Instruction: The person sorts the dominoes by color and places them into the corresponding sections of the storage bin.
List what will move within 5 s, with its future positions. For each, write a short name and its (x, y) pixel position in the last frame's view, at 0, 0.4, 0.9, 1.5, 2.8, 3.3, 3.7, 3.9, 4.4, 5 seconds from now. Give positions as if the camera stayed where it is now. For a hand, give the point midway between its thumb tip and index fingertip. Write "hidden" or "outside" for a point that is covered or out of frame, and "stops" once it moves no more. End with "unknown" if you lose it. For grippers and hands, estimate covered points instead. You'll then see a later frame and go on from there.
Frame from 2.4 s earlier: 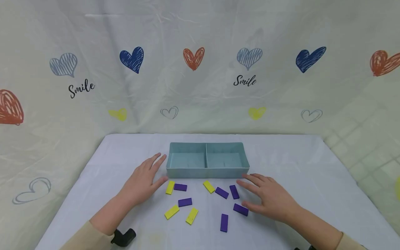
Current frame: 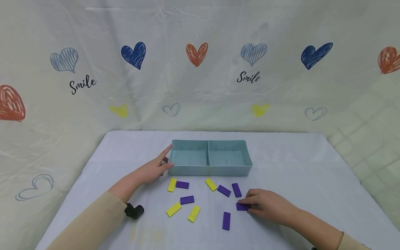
purple domino: (244, 206) (244, 199) (245, 188) (239, 177) (208, 156) (196, 154) (188, 153) (186, 154) (185, 156) (183, 156)
right hand: (248, 210) (250, 203) (251, 191) (247, 180) (214, 158) (201, 155) (193, 155) (191, 155) (189, 157) (187, 157)

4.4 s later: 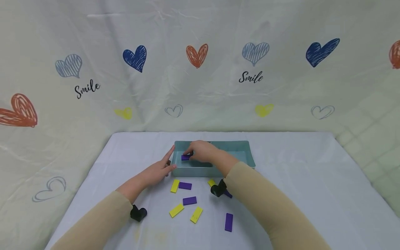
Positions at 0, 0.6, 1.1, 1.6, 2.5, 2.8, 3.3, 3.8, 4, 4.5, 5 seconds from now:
right hand: (191, 158) (190, 158) (186, 158) (184, 158) (189, 157) (194, 157) (203, 162) (219, 171) (227, 177) (235, 195) (233, 212)

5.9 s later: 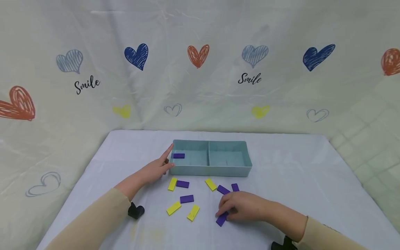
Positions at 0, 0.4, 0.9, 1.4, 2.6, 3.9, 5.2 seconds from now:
purple domino: (222, 218) (221, 215) (221, 214) (221, 204) (209, 163) (191, 152) (189, 156)
right hand: (227, 220) (227, 218) (228, 217) (228, 207) (216, 165) (197, 154) (196, 157)

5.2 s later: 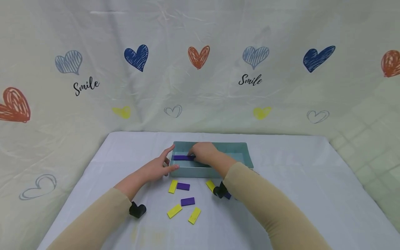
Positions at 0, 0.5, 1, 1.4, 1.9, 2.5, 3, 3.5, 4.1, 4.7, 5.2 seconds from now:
right hand: (196, 158) (196, 159) (195, 159) (196, 157) (202, 159) (224, 173) (243, 189) (242, 195) (242, 194) (248, 195) (248, 197)

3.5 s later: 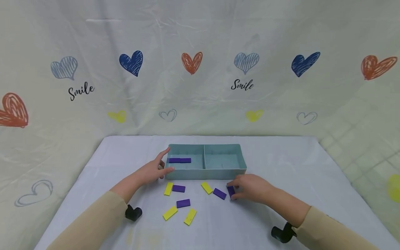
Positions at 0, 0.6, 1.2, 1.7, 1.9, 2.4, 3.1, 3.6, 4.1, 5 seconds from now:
purple domino: (231, 192) (232, 190) (235, 191) (236, 193) (235, 192) (237, 183) (225, 169) (206, 159) (192, 157) (179, 160)
right hand: (236, 196) (236, 195) (241, 195) (242, 197) (241, 195) (244, 186) (231, 171) (211, 162) (197, 159) (183, 161)

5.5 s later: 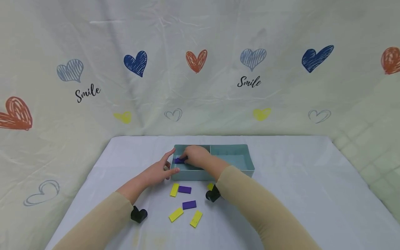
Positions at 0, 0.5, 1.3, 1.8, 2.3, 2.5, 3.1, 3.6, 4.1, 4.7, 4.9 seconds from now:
purple domino: (226, 197) (226, 197) (226, 197) (226, 197) (226, 197) (226, 197) (226, 197) (226, 197) (225, 196) (230, 193) (231, 189)
right hand: (187, 161) (185, 160) (186, 158) (195, 156) (208, 161) (214, 166) (232, 185) (232, 197) (231, 200) (238, 194) (239, 191)

